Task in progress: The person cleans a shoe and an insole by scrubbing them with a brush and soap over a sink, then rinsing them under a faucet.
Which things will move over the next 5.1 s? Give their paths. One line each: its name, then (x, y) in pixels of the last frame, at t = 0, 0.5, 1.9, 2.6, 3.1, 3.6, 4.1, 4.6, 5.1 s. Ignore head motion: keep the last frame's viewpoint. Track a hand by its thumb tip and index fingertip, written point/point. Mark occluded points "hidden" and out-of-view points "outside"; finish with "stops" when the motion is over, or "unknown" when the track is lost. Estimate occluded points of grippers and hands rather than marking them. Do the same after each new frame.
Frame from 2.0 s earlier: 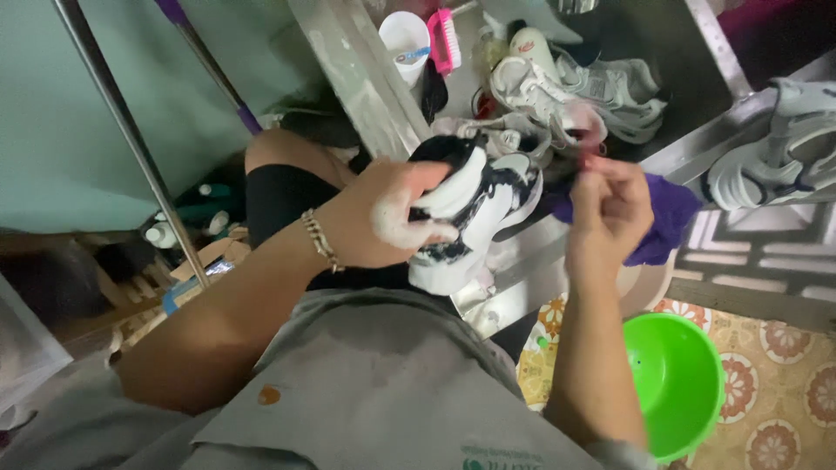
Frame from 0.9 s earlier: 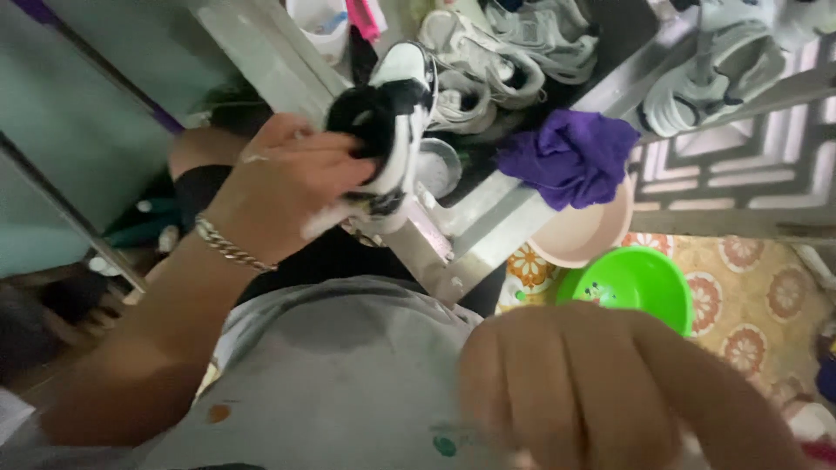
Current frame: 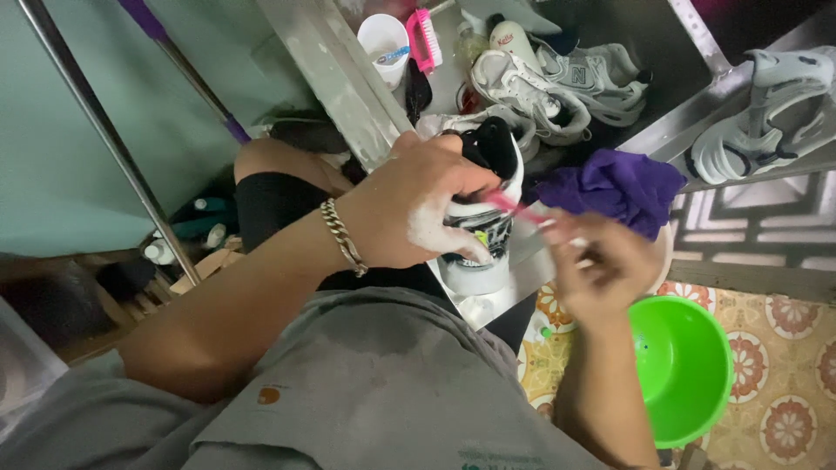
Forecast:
black and white sneaker: (481, 202) (478, 207) (418, 204) (414, 198) stops
red toothbrush: (525, 213) (532, 201) (440, 184) (469, 197) (468, 199) (445, 231) (433, 244) (434, 243) (439, 227)
left hand: (490, 264)/(448, 216) (482, 270)/(449, 218) (414, 240)/(412, 186) (382, 252)/(370, 175) (383, 262)/(367, 180) (387, 257)/(364, 183) (389, 254)/(367, 181) stops
right hand: (548, 230)/(549, 235) (554, 219)/(560, 228) (467, 183)/(472, 187) (478, 222)/(482, 229) (475, 225)/(477, 229) (470, 237)/(469, 246) (461, 246)/(458, 255) (459, 245)/(462, 255) (455, 238)/(467, 251)

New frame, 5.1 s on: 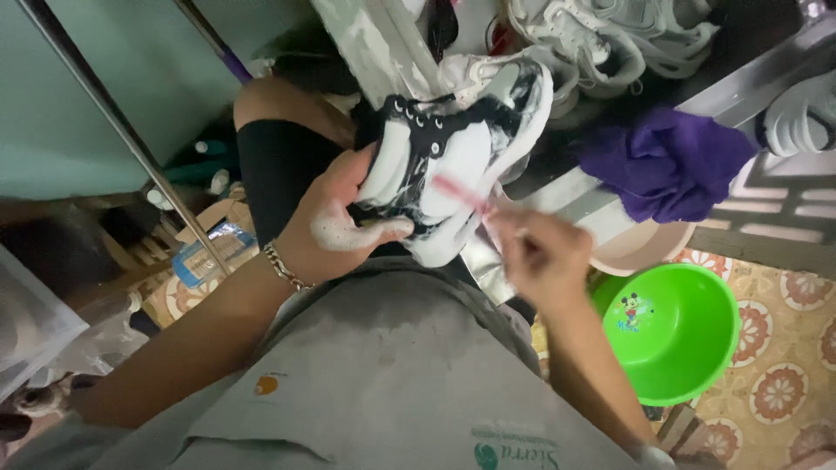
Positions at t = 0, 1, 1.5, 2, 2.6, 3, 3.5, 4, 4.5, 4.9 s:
black and white sneaker: (451, 162) (479, 145) (455, 152) (452, 161) (486, 157) (464, 166) (480, 180) (482, 176) (479, 166) (477, 162)
red toothbrush: (470, 200) (646, 137) (524, 175) (517, 195) (577, 187) (504, 118) (482, 139) (511, 109) (543, 123) (497, 167)
left hand: (410, 220)/(383, 136) (370, 162)/(416, 186) (460, 170)/(402, 149) (424, 163)/(436, 191) (430, 177)/(432, 195) (442, 165)/(431, 143) (463, 175)/(449, 133) (454, 168)/(449, 136) (450, 156)/(441, 128) (445, 162)/(432, 123)
right hand: (488, 214)/(501, 228) (641, 178)/(635, 189) (534, 208)/(537, 224) (527, 231)/(534, 234) (569, 223)/(574, 214) (525, 155)/(535, 152) (503, 149)/(520, 168) (528, 148)/(534, 167) (542, 157)/(551, 176) (523, 177)/(536, 191)

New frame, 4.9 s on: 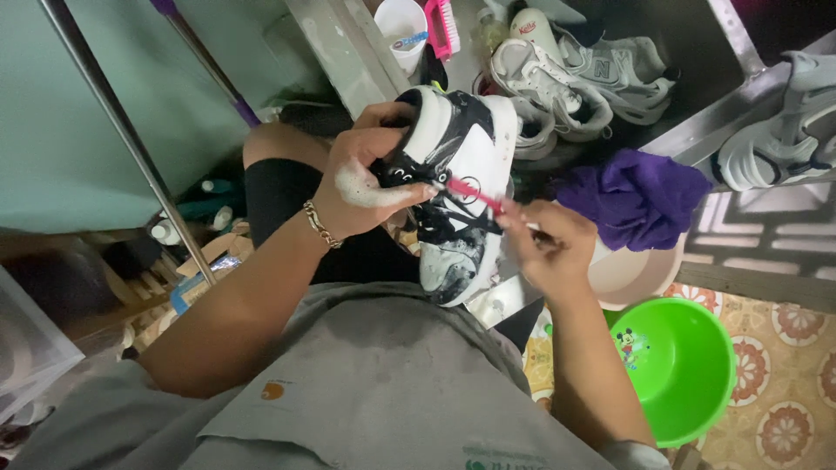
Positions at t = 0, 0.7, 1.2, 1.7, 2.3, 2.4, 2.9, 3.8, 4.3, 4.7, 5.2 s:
black and white sneaker: (461, 191) (480, 203) (490, 173) (479, 154) (467, 207) (451, 194) (450, 179) (449, 166) (447, 155) (456, 180) (405, 163)
red toothbrush: (481, 197) (532, 143) (538, 181) (530, 207) (598, 197) (564, 209) (586, 225) (571, 244) (558, 243) (560, 270) (570, 206)
yellow insole: hidden hidden hidden hidden hidden hidden hidden hidden hidden (474, 267) (521, 226)
left hand: (433, 190)/(422, 157) (463, 221)/(443, 218) (465, 224)/(448, 239) (443, 189)/(439, 214) (441, 178)/(453, 208) (422, 189)/(460, 214) (429, 203)/(431, 224) (423, 242)/(418, 240) (446, 256)/(442, 252) (475, 260)/(480, 260) (554, 339)/(569, 362)
right hand: (504, 205)/(516, 218) (538, 180)/(553, 201) (550, 207)/(558, 218) (545, 231)/(547, 243) (535, 229)/(554, 235) (505, 245)/(536, 252) (490, 245)/(535, 254) (462, 245)/(514, 257) (469, 248)/(511, 250) (504, 250)/(524, 282) (502, 207)/(527, 235)

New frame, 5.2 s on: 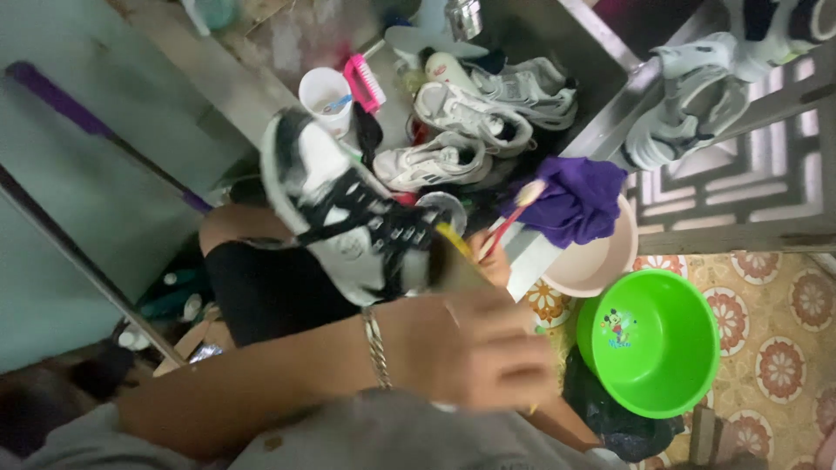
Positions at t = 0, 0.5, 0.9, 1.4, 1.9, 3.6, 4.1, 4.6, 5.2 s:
black and white sneaker: (355, 215) (450, 120) (393, 98) stops
red toothbrush: (509, 222) (534, 110) (441, 144) (502, 101) (470, 91) (524, 61) (529, 61) (517, 60) (432, 82)
yellow insole: (457, 261) (344, 229) (392, 186) (446, 136) (378, 113) (450, 90) (455, 85) (452, 101) (331, 149)
left hand: (509, 355)/(527, 372) (425, 353)/(413, 363) (414, 293)/(406, 290) (392, 30)/(393, 9) (357, 80)/(357, 95) unknown
right hand: (452, 236)/(479, 257) (472, 130)/(501, 136) (401, 188)/(435, 184) (452, 118)/(472, 121) (444, 119)/(449, 128) (460, 73)/(485, 88) (469, 73)/(491, 88) (456, 81)/(486, 90) (420, 92)/(427, 109)

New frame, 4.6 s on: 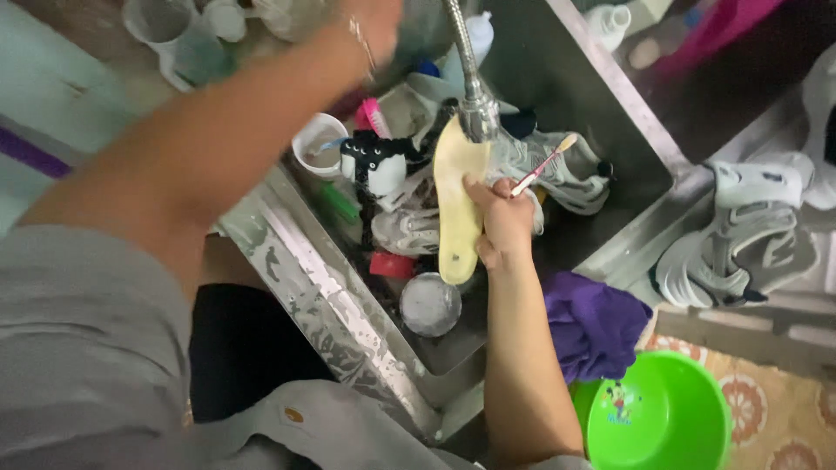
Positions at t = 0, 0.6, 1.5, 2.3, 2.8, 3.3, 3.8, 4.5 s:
red toothbrush: (541, 167) (437, 180) (170, 24) (348, 341) (356, 375) (361, 353) (361, 384) (342, 370)
yellow insole: (460, 198) (314, 238) (245, 265) (304, 300) (315, 312) (314, 310) (324, 302) (318, 320)
left hand: (418, 23)/(398, 25) (257, 231)/(250, 229) (230, 330)/(240, 277) (327, 371)/(287, 323) (338, 387)/(294, 334) (341, 394)/(300, 334) (344, 387)/(308, 329) (333, 410)/(298, 345)
right hand: (467, 177)/(500, 193) (420, 194)/(430, 202) outside/(196, 4) (381, 357)/(387, 353) (384, 384)/(390, 388) (379, 375)/(386, 381) (379, 385)/(385, 391) (370, 378)/(374, 387)

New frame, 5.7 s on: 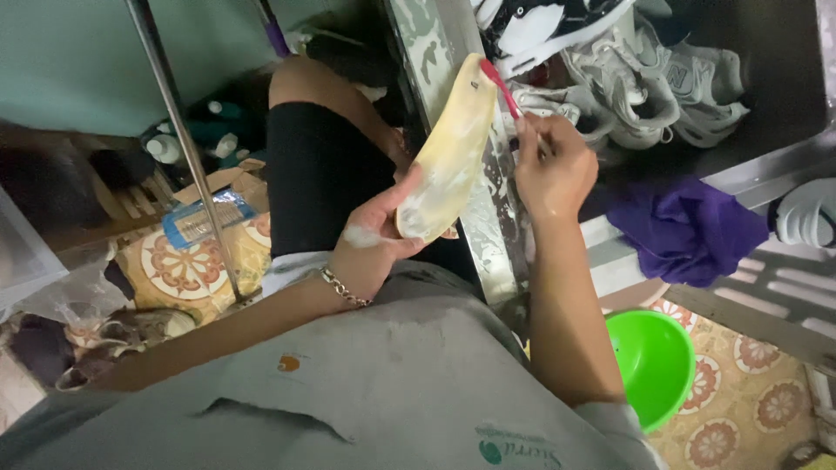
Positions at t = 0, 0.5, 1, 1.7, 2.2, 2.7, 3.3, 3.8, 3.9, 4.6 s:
red toothbrush: (506, 94) (451, 174) (468, 169) outside hidden hidden (605, 117) stops
yellow insole: (448, 154) (452, 148) (450, 142) (448, 103) (454, 97) (469, 136) (479, 141) (515, 164) (519, 193) (569, 224)
pink scrub brush: hidden hidden hidden outside outside (593, 35) (595, 123) (597, 192) (595, 217) (607, 263)
left hand: (427, 239)/(418, 165) (430, 239)/(418, 167) (435, 236)/(414, 159) (420, 179)/(407, 123) (406, 142)/(409, 123) (454, 215)/(442, 210) (468, 195)/(436, 146) (467, 211)/(491, 173) (481, 214)/(500, 179) (542, 271)/(552, 224)
right hand: (523, 125)/(530, 138) (487, 187)/(496, 187) (489, 197)/(492, 202) outside outside (588, 31)/(589, 29) (514, 183)/(517, 178) (567, 216)/(593, 177) (547, 241)/(592, 194) (572, 262)/(605, 231)

